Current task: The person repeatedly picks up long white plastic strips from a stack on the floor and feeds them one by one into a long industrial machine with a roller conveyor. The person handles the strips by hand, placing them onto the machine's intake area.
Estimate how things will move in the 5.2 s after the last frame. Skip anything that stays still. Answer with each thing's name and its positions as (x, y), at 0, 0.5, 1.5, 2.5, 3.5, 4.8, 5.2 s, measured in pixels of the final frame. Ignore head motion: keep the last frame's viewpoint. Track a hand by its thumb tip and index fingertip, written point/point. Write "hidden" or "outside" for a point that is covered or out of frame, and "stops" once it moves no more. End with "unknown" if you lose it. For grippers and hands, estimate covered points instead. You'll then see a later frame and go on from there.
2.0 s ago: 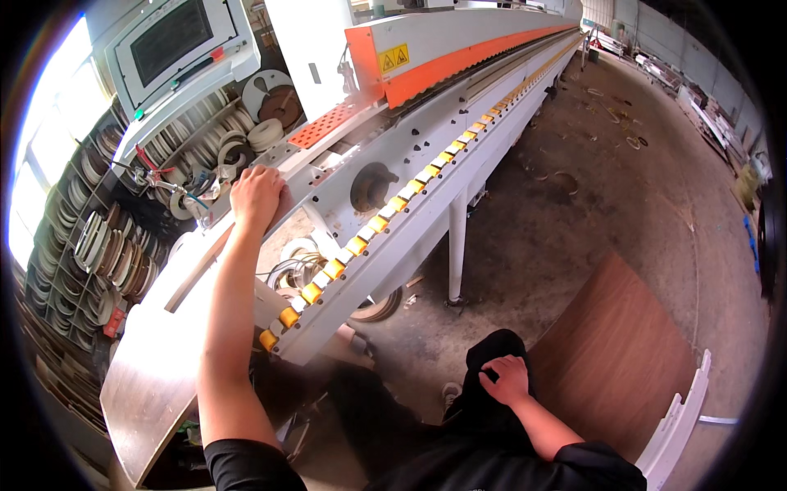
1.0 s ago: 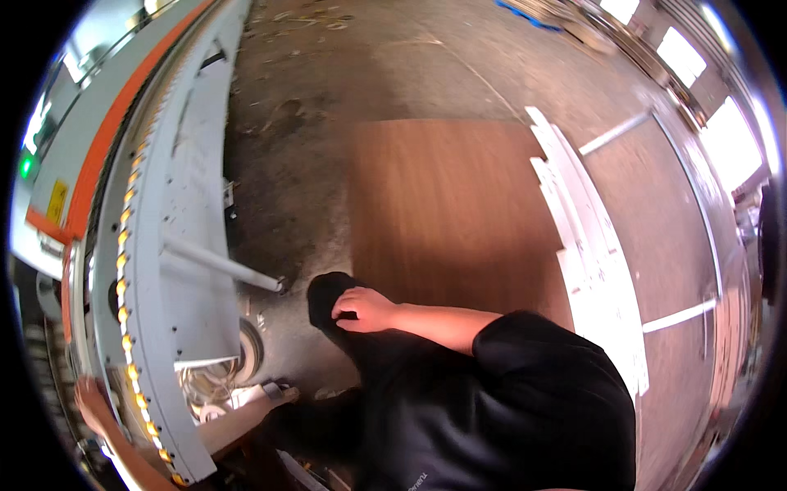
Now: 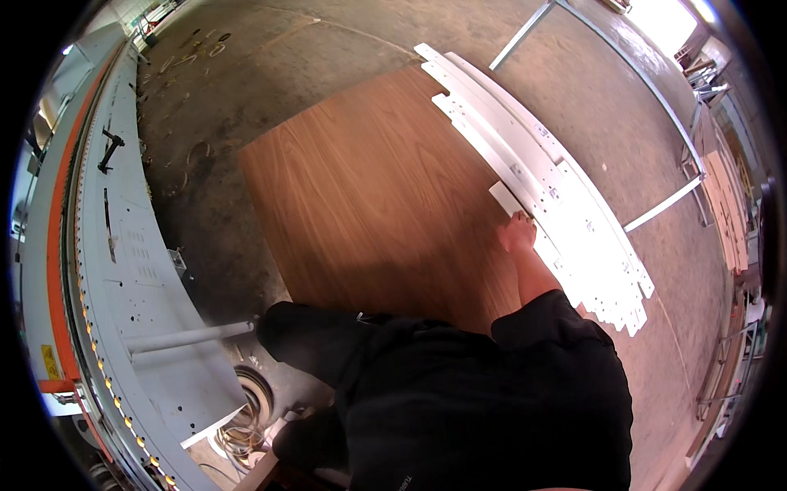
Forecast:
short white labeled strip: (521, 221) (513, 230) (324, 249) (230, 445) (142, 480) stops
left hand: (143, 483)/(143, 485) (151, 487)/(153, 490) outside (242, 468)/(234, 464) outside outside (174, 490)/outside
right hand: (502, 224)/(518, 212) (536, 274)/(546, 248) (389, 264)/(386, 244) (277, 380)/(245, 376) (323, 361)/(314, 358) stops

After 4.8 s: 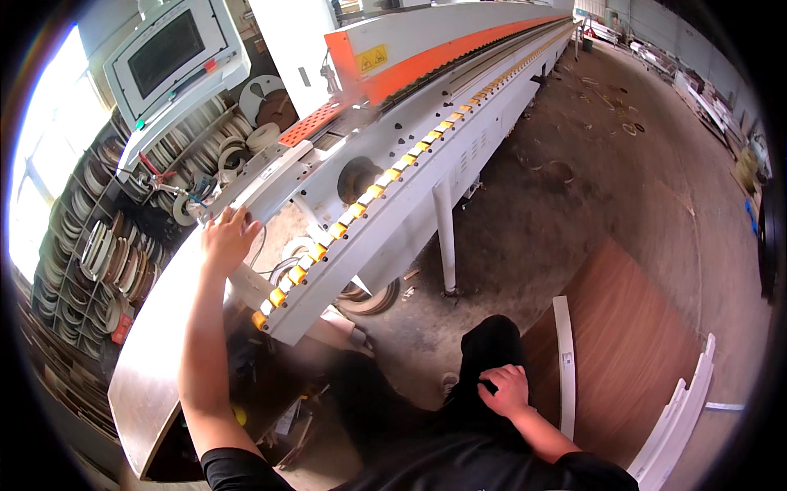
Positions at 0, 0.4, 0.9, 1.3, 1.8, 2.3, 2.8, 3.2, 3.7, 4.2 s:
short white labeled strip: (267, 178) (268, 176) (303, 146) (325, 125) hidden hidden hidden hidden hidden hidden
short white labeled strip: (567, 365) (567, 365) (567, 365) (567, 365) (563, 347) (489, 331) (432, 262) (266, 199) (278, 168) (278, 168)
left hand: (258, 224)/(241, 207) (266, 226)/(243, 204) (300, 194)/(276, 171) (326, 164)/(304, 144) (358, 226)/(369, 204) (425, 345)/(447, 333) (305, 297)/(301, 280) (233, 245)/(230, 233) (232, 216)/(229, 216) (229, 216)/(221, 218)
right hand: (481, 385)/(483, 380) (477, 386)/(480, 380) (476, 385)/(480, 381) (481, 380)/(484, 374) (556, 393)/(573, 386) (529, 378)/(547, 367) (518, 361)/(535, 348) (478, 388)/(483, 377) stops

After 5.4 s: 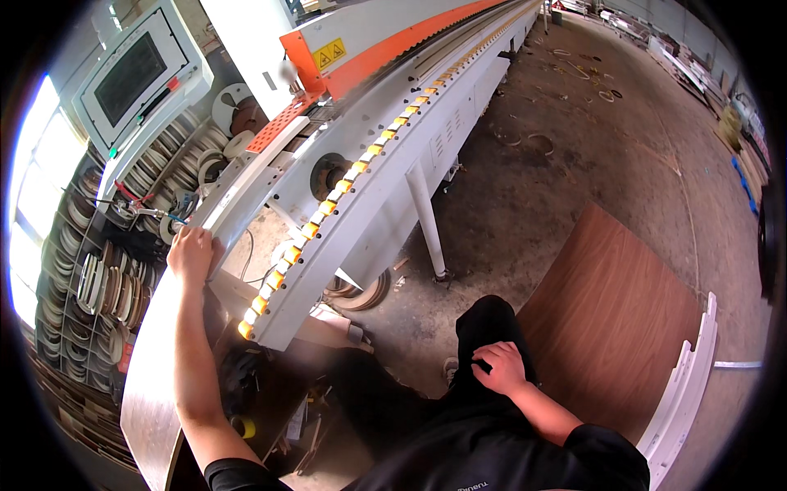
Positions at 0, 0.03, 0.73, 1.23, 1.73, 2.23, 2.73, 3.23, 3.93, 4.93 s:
short white labeled strip: (248, 177) (248, 177) (250, 175) (250, 175) (251, 173) (269, 153) (276, 146) (277, 141) hidden hidden
left hand: (206, 233)/(204, 235) (205, 234)/(204, 235) (207, 231)/(204, 227) (208, 228)/(205, 228) (211, 227)/(205, 227) (227, 203)/(223, 205) (249, 179)/(244, 183) (238, 185)/(233, 187) (299, 213)/(299, 187) (288, 218)/(293, 191)
right hand: (476, 366)/(478, 361) (475, 366)/(478, 361) (475, 366)/(478, 361) (474, 365)/(477, 361) (473, 366)/(476, 362) (471, 366)/(474, 364) (474, 363)/(477, 360) (474, 362)/(477, 354) (623, 459)/(638, 463) (619, 458)/(636, 458)

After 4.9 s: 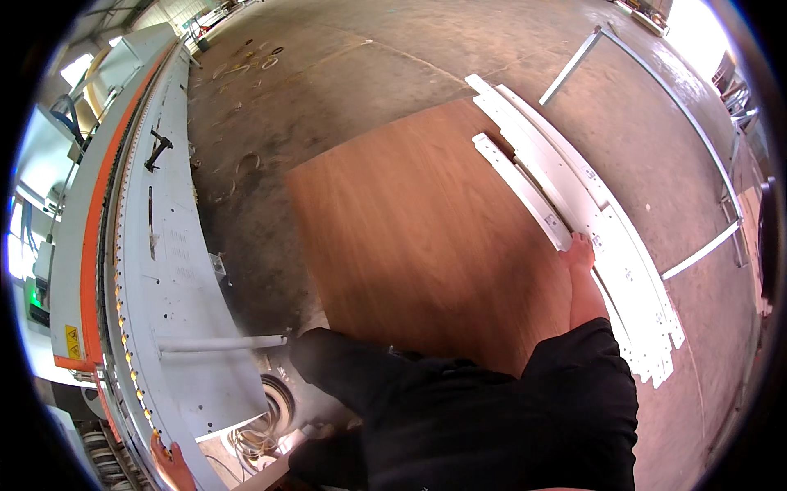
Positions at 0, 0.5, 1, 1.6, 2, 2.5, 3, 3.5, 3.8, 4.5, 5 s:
long white strip with holes: (563, 242) (554, 247) (432, 266) (398, 271) (283, 334) (211, 451) outside outside outside (156, 483) (148, 464)
long white notched strip: hidden hidden hidden (402, 282) (363, 272) stops
left hand: (171, 447)/(154, 431) (171, 445)/(153, 430) (177, 446)/(156, 432) (178, 444)/(154, 433) (260, 422)/(247, 401) (225, 482)/(205, 474) outside outside outside (152, 468)/(153, 469) (153, 467)/(153, 469)
right hand: (561, 255)/(574, 234) (545, 255)/(561, 239) (427, 278)/(436, 257) (422, 283)/(422, 257) (349, 318)/(328, 296) (281, 424)/(262, 412) (322, 404)/(306, 397) (339, 386)/(329, 379) (335, 384)/(327, 377) stops

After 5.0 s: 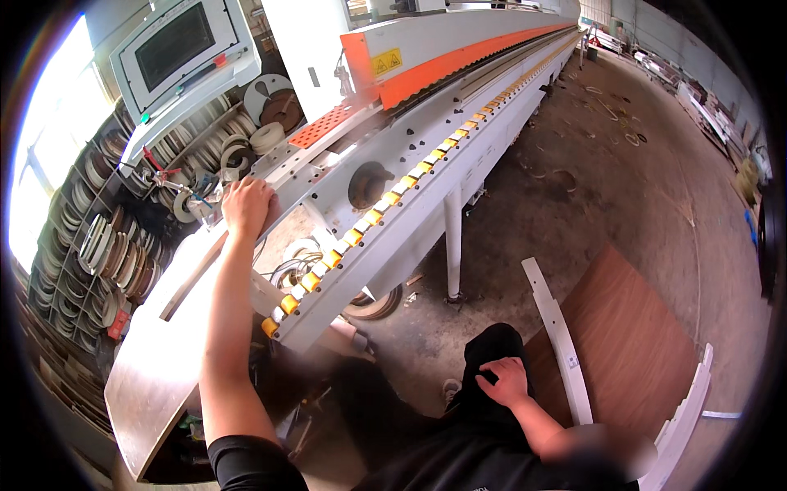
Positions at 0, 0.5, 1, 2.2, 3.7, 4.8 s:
long white strip with holes: (268, 184) (304, 162) (337, 134) hidden hidden hidden
long white strip: hidden hidden hidden (587, 365) (221, 250) (241, 212)
left hand: (268, 191)/(263, 191) (268, 195)/(262, 190) (269, 193)/(261, 189) (275, 194)/(272, 182) (210, 280)/(211, 267) (250, 207)/(248, 206)
right hand: (479, 377)/(483, 371) (480, 376)/(485, 370) (481, 376)/(485, 369) (579, 395)/(601, 385) (483, 382)/(488, 370) (485, 376)/(488, 370)

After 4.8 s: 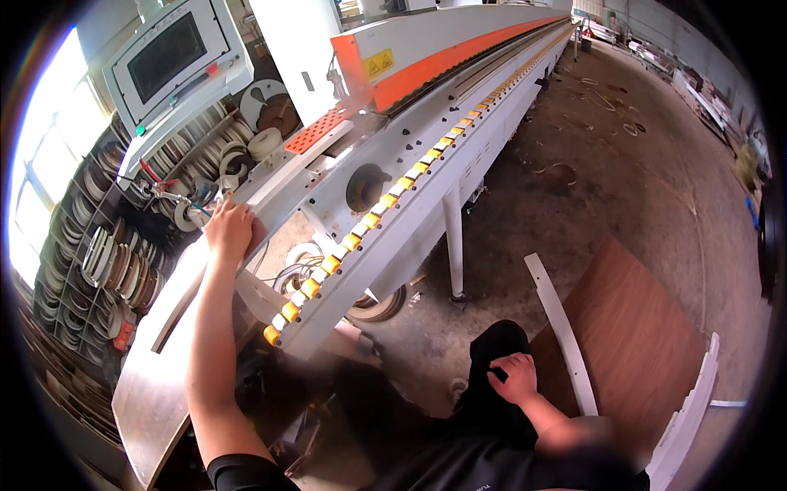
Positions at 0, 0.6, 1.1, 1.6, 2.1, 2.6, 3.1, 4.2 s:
long white strip: (240, 218) (240, 217) (239, 216) (239, 215) (239, 213) (251, 199) (261, 190) (329, 139)
left hand: (249, 214)/(247, 212) (246, 217)/(240, 215) (243, 218)/(238, 218) (244, 215)/(241, 216) (244, 216)/(241, 215) (255, 204)/(253, 207) (266, 193)/(264, 191) (269, 194)/(264, 194)

